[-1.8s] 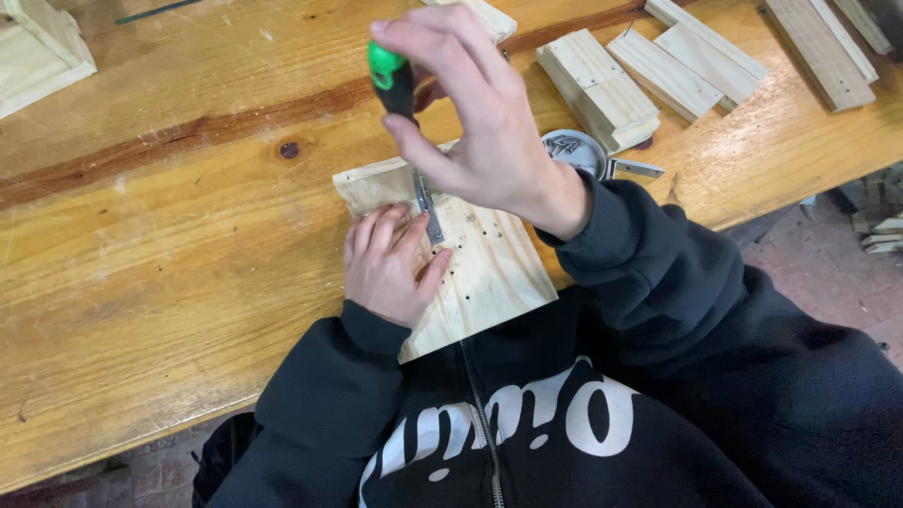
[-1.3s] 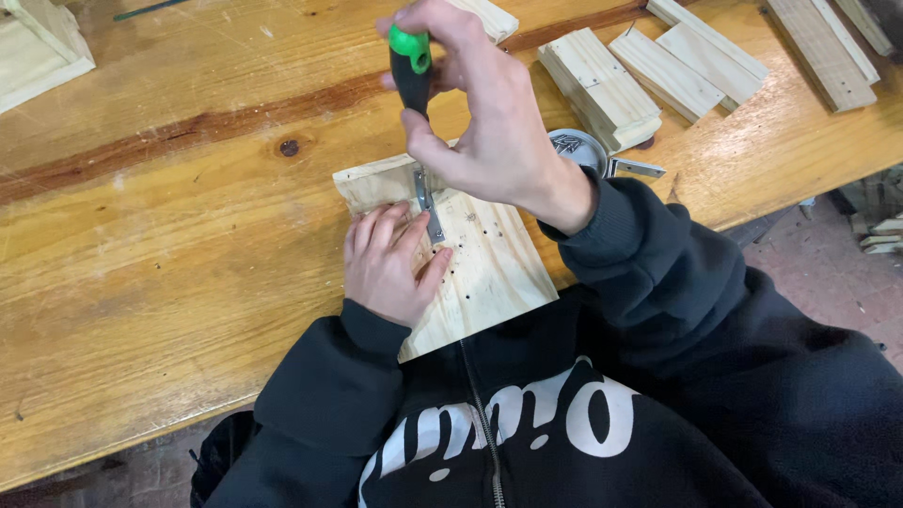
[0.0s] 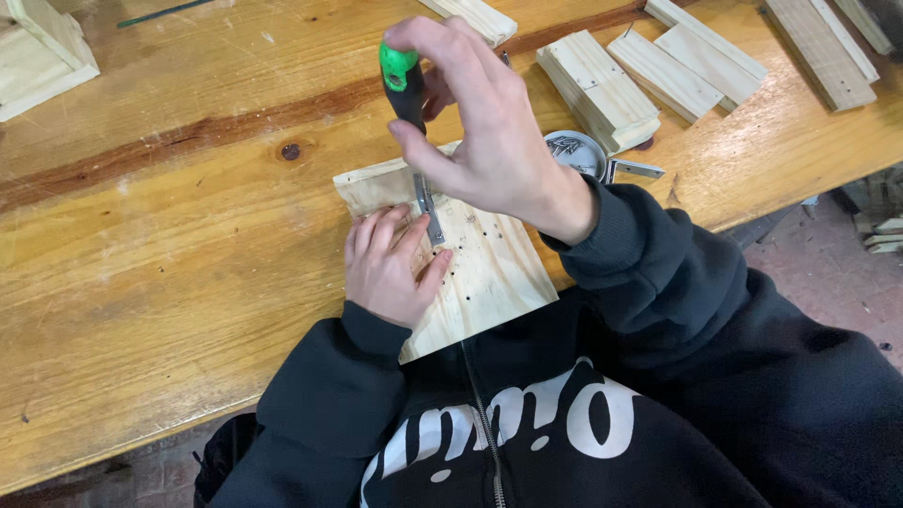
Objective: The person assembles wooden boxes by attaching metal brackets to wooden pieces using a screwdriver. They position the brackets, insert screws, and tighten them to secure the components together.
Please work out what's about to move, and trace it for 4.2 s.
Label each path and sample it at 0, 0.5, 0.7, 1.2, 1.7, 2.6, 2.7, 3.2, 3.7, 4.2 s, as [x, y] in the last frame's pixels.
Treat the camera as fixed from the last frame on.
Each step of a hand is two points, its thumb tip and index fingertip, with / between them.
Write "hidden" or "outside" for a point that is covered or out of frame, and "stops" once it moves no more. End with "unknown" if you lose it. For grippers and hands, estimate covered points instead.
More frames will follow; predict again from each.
green and black screwdriver: [412, 119] [407, 122] [405, 128] [406, 131] [414, 121] [601, 150] [575, 157] [540, 182] stops
wooden panel assembly with bracket: [451, 255] [451, 256] [451, 255] [451, 254] [451, 255] [455, 248] [455, 247] [455, 245] [448, 241] [422, 194]
left hand: [449, 250]/[425, 219] [448, 250]/[424, 220] [448, 249]/[426, 220] [447, 250]/[425, 219] [448, 251]/[425, 219] [449, 258]/[424, 223] [449, 265]/[422, 227] [471, 311]/[442, 264] [474, 336]/[448, 275] [450, 292]/[418, 258]
right hand: [396, 117]/[395, 47] [401, 124]/[388, 49] [398, 128]/[383, 64] [399, 132]/[387, 67] [416, 121]/[408, 53] [605, 175]/[654, 158] [577, 180]/[623, 176] [542, 207]/[557, 195] [507, 306]/[501, 270] [476, 274]/[476, 245]

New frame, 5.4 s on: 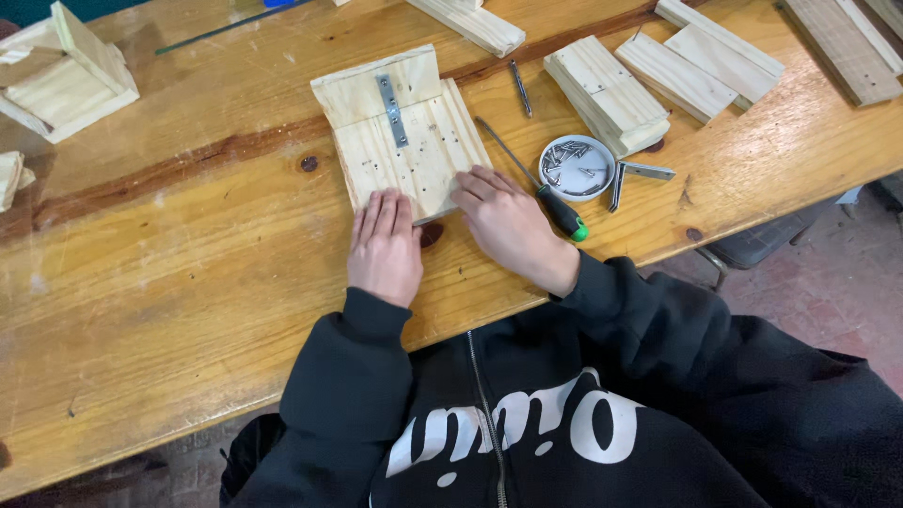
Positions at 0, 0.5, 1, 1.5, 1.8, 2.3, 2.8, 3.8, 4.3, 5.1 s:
small pre-drilled wooden plank: [610, 86] [610, 86] [614, 85] [519, 162] [484, 248] [478, 253] [479, 256] [491, 255] [488, 259] [497, 284]
metal L-bracket: [626, 168] [626, 168] [626, 168] [626, 168] [626, 168] [626, 168] [626, 168] [628, 168] [584, 169] [504, 247]
left hand: [419, 229]/[408, 199] [504, 245]/[496, 221] [506, 242]/[501, 230] [503, 239]/[464, 187] [474, 286]/[445, 211] [470, 289]/[447, 226] [470, 290]/[452, 234] [474, 273]/[463, 248] [469, 279]/[463, 252] [462, 282]/[481, 269]
right hand: [462, 211]/[456, 198] [578, 149]/[595, 112] [603, 131]/[644, 78] [552, 203]/[561, 130] [529, 269]/[504, 207] [523, 274]/[493, 217] [550, 236]/[536, 203] [652, 161]/[645, 164] [603, 170]/[601, 162] [519, 232]/[520, 230]

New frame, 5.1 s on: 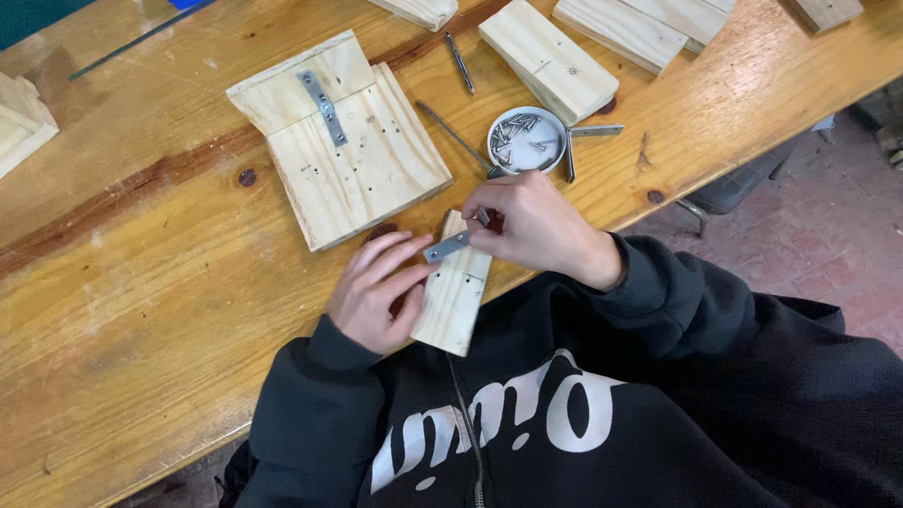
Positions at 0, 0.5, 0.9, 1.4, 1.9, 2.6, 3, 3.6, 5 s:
small pre-drilled wooden plank: [456, 282] [468, 278] [464, 275] [446, 255] [442, 256] stops
metal L-bracket: [459, 241] [470, 232] [471, 230] [467, 242] [441, 244] [444, 247] [443, 246] [445, 246] [437, 249]
left hand: [419, 285]/[438, 268] [472, 322]/[448, 253] [502, 351]/[448, 254] [475, 324]/[428, 233] [435, 281]/[412, 237] [422, 269]/[419, 258] [419, 269]/[418, 256] [425, 267]/[416, 253] [425, 270]/[413, 239]
right hand: [469, 225]/[471, 222] [484, 210]/[483, 206] [484, 213]/[481, 204] [479, 219]/[477, 213] [455, 227]/[457, 222] [463, 248]/[467, 236] [461, 247]/[471, 236] [518, 151]/[505, 134] [439, 217]/[434, 223]

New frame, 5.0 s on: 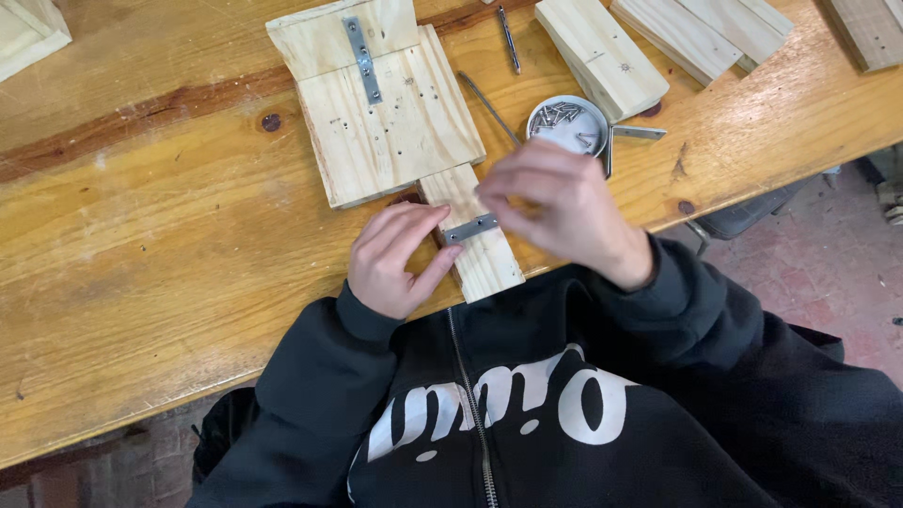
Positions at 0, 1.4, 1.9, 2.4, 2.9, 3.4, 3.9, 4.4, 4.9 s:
green and black screwdriver: [514, 135] [514, 135] [514, 135] [514, 135] [514, 135] [526, 160] [534, 124] [554, 129] [533, 166]
small metal screw: hidden [451, 234] [482, 210] [478, 220] stops
left hand: [458, 246]/[451, 212] [446, 236]/[444, 233] [468, 256]/[462, 236] [469, 257]/[461, 237] [470, 256]/[461, 237] [486, 281]/[477, 232] stops
right hand: [485, 193]/[479, 198] [450, 236]/[442, 229] [489, 213]/[464, 154] [489, 223]/[457, 171] [473, 228]/[463, 178] [528, 192]/[557, 174] [554, 134]/[567, 108] [599, 111]/[679, 19] [561, 149]/[635, 55]

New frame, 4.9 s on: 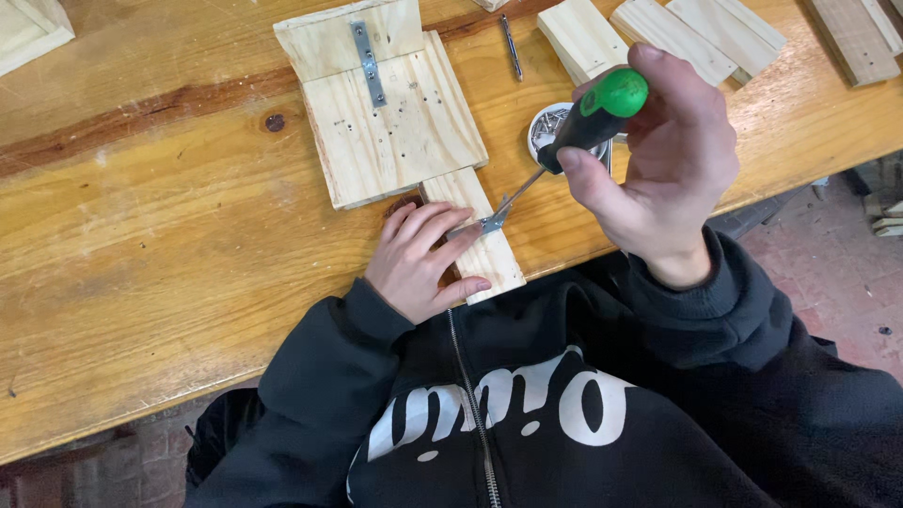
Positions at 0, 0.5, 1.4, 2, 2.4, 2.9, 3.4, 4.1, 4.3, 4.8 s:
green and black screwdriver: [555, 155] [551, 151] [547, 135] [544, 135] [535, 115] [510, 142] [510, 140] [525, 126] [519, 147] [508, 151]
right hand: [569, 148]/[643, 58] [556, 140]/[633, 48] [544, 125]/[630, 41] [544, 118]/[625, 34] [493, 104]/[598, 34] [525, 118]/[539, 39] [518, 124]/[554, 49] [513, 93]/[570, 34] [533, 118]/[571, 54] [523, 132]/[544, 66]

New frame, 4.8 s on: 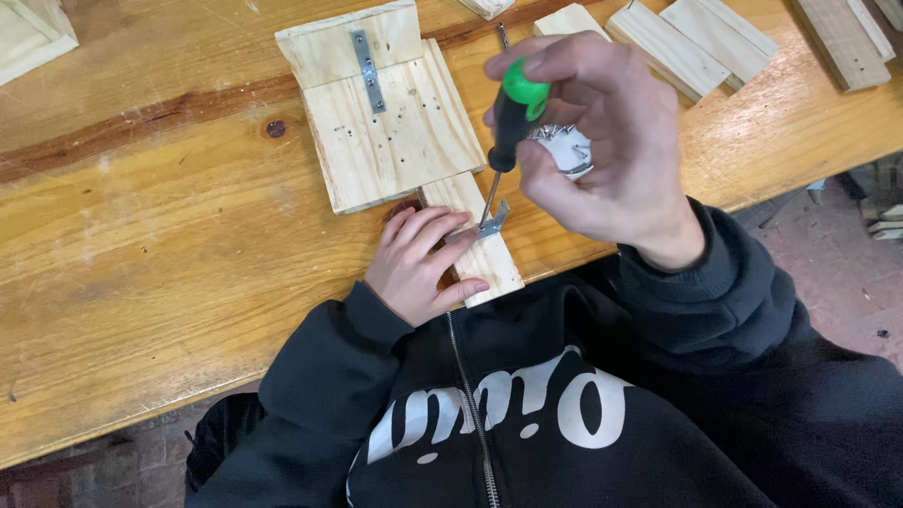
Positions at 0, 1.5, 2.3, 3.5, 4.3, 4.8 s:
green and black screwdriver: [504, 154] [503, 143] [486, 147] [503, 139] [503, 148] [503, 147]
right hand: [520, 136]/[539, 72] [496, 132]/[536, 48] [490, 136]/[514, 57] [490, 131]/[538, 66] [488, 128]/[536, 85] [479, 140]/[526, 80]

